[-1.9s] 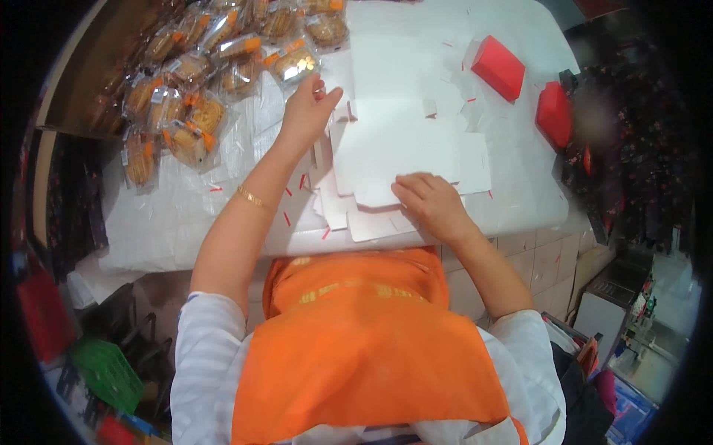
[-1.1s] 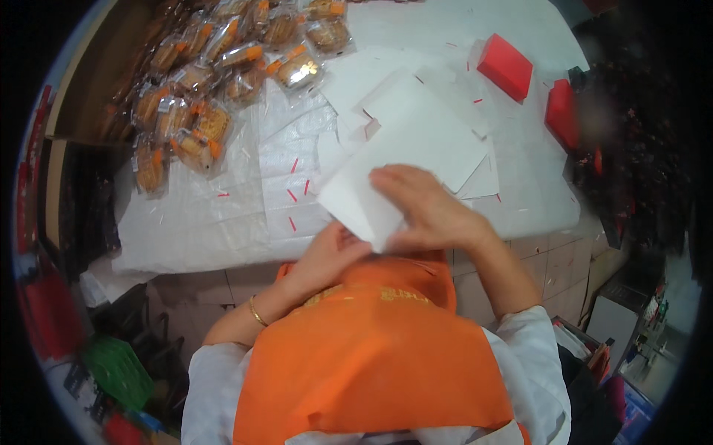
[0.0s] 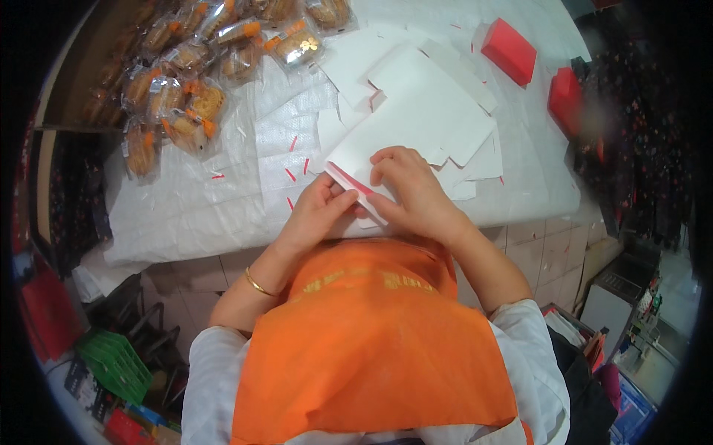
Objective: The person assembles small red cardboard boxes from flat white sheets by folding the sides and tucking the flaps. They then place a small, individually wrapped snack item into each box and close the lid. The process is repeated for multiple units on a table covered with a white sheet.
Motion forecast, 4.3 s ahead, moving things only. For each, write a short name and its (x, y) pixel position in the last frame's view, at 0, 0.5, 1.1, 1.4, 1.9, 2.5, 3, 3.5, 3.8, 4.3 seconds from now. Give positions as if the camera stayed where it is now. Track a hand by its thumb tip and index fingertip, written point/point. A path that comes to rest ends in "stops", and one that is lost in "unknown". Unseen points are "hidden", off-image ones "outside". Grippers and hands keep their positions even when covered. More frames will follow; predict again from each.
red cardboard box with white inside: (410, 125) (400, 107) (373, 166) (357, 215) (358, 228) (299, 249) (269, 262) (313, 247) (306, 240) (293, 242)
flat white cardboard box blank: (401, 139) (436, 80) stops
left hand: (353, 190)/(358, 176) (303, 150)/(312, 153) (323, 176)/(302, 128) (338, 200)/(331, 154) (336, 219)/(336, 203) (277, 242)/(273, 235) (260, 253)/(259, 242) (289, 241)/(289, 230) (274, 237)/(274, 225) (267, 237)/(269, 224)
right hand: (374, 200)/(378, 180) (450, 171)/(447, 170) (400, 155)/(400, 143) (396, 130)/(404, 104) (378, 173)/(364, 161) (292, 199)/(284, 196) (272, 220)/(252, 201) (313, 190)/(315, 185) (267, 180)/(273, 173) (270, 200)/(265, 198)

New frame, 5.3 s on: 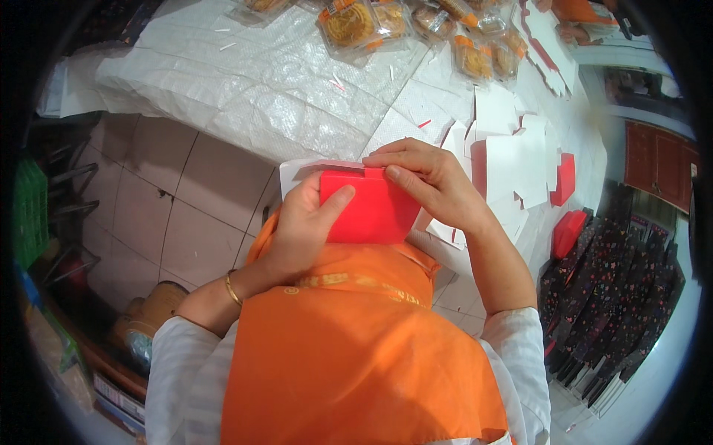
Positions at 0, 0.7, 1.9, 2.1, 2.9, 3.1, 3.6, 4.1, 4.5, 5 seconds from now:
red cardboard box with white inside: (369, 205) (372, 206) (375, 214) (387, 211) (418, 188) (429, 198) (418, 220) (406, 227) (419, 249) (431, 255)
left hand: (350, 188)/(360, 174) (342, 181)/(365, 182) (347, 185)/(365, 189) (372, 168)/(382, 178) (392, 142)/(385, 120) (405, 121)/(407, 137) (399, 148)/(406, 141) (409, 159)/(409, 155) (417, 185)/(422, 184) (423, 194)/(430, 192)
right hand: (392, 171)/(372, 163) (401, 186)/(377, 171) (411, 213)/(384, 183) (412, 197)/(384, 163) (475, 156)/(464, 128) (487, 155)/(467, 150) (478, 173)/(480, 152) (461, 191)/(456, 178) (469, 214)/(458, 200) (483, 215)/(468, 202)

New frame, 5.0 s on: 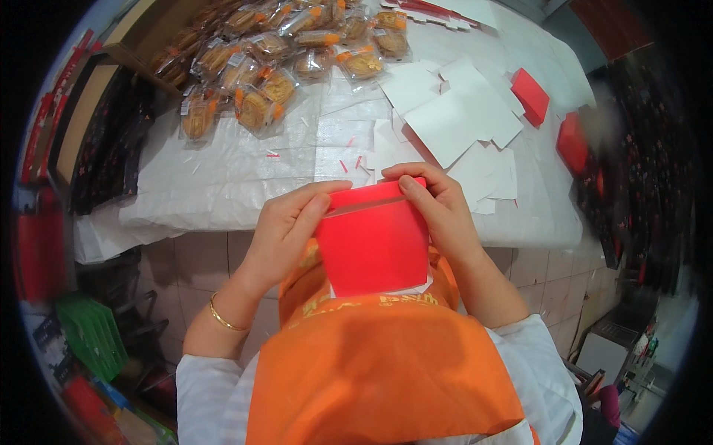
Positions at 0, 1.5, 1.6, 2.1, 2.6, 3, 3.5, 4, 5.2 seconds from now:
red cardboard box with white inside: (373, 238) (264, 153) (249, 163) (332, 214) (348, 216) (359, 238) (358, 249) (356, 256) (352, 248)
wrapped mooncake: (360, 63) (360, 63) (360, 63) (363, 76) (334, 99) (333, 180) (329, 207) (337, 215) hidden
left hand: (323, 197)/(345, 192) (244, 185)/(239, 168) (225, 190)/(218, 174) (304, 205)/(301, 192) (321, 204)/(313, 191) (332, 222)/(314, 193) (333, 240)/(310, 194) (330, 238)/(317, 207) (285, 227)/(310, 236)
right hand: (402, 181)/(386, 179) (324, 164)/(322, 132) (335, 124)/(337, 95) (366, 89)/(361, 58) (347, 118)/(336, 72) (349, 188)/(332, 159) (363, 203)/(356, 189) (365, 203)/(361, 188) (406, 200)/(391, 201)

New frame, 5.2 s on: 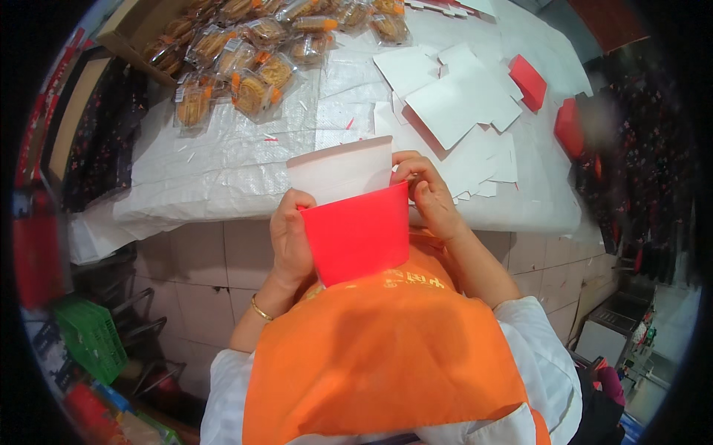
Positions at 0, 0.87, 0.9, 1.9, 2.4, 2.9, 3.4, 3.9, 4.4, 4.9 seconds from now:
red cardboard box with white inside: (356, 230) (367, 224) (366, 224) (377, 226) (375, 228) (390, 218) (405, 209) (399, 208) (395, 214) (396, 220)
left hand: (287, 210)/(312, 220) (313, 197)/(334, 178) (314, 195)/(334, 179) (338, 212)/(352, 190) (335, 205)/(349, 194) (365, 205)/(354, 154) (368, 197)/(364, 164) (358, 191)/(363, 178) (360, 195)/(354, 183) (358, 200)/(362, 181)
right hand: (411, 180)/(396, 182) (404, 176)/(384, 172) (404, 175)/(384, 173) (409, 208)/(391, 195) (399, 206)/(385, 196) (416, 190)/(406, 180) (431, 184)/(419, 175) (425, 182)/(411, 176) (412, 179)/(396, 175) (409, 180)/(393, 177)

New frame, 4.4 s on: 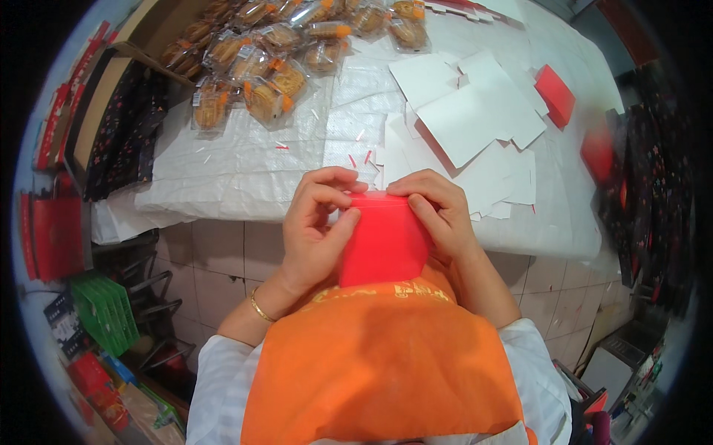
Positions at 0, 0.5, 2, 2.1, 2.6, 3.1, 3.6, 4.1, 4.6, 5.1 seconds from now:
red cardboard box with white inside: (383, 238) (383, 244) (550, 100) (559, 99) (553, 87) (554, 93) stops
red cardboard box with white inside: (554, 95) (554, 95) (554, 95) (554, 95) (554, 95) (553, 109) (509, 167) (451, 240) (430, 236) (437, 238)
left hand: (354, 214)/(347, 203) (352, 218)/(355, 202) (436, 132)/(433, 95) (429, 137)/(430, 105) (438, 142)/(456, 118) (484, 115)/(497, 96) (504, 143)/(506, 98) (405, 218)/(419, 183) (374, 210)/(390, 214) (405, 208)/(406, 182)
right hand: (412, 198)/(396, 193) (409, 200)/(392, 196) (560, 105)/(566, 106) (570, 102)/(578, 105) (537, 91)/(549, 73) (564, 104)/(576, 109) (541, 168)/(570, 156) (519, 253)/(553, 212) (497, 220)/(522, 182) (508, 220)/(496, 201)

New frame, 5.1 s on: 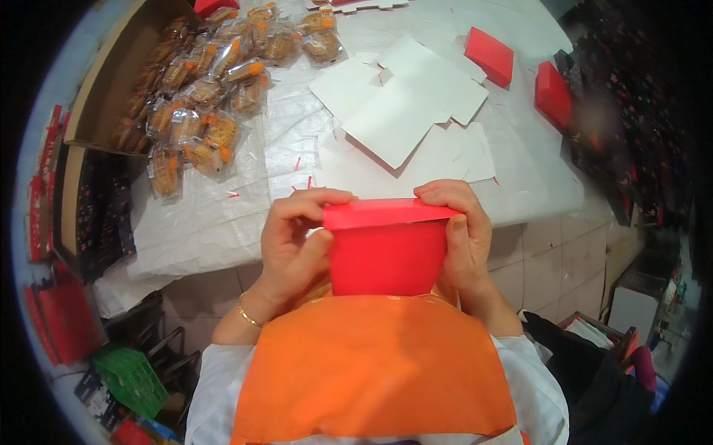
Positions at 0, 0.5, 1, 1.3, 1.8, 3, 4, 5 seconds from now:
red cardboard box with white inside: (387, 246) (377, 252) (363, 263) (359, 267) (367, 263) (365, 254) (355, 257) (353, 267)
left hand: (328, 234)/(327, 207) (323, 226)/(337, 208) (326, 230)/(345, 210) (330, 221)/(349, 209) (333, 235)/(351, 220) (347, 241)/(336, 209) (329, 229)/(336, 219) (319, 232)/(315, 231)
right hand: (446, 212)/(428, 196) (434, 216)/(420, 198) (428, 220)/(409, 207) (433, 227)/(407, 213) (433, 244)/(408, 227) (442, 221)/(415, 209) (378, 210)/(366, 204) (361, 221)/(350, 218)

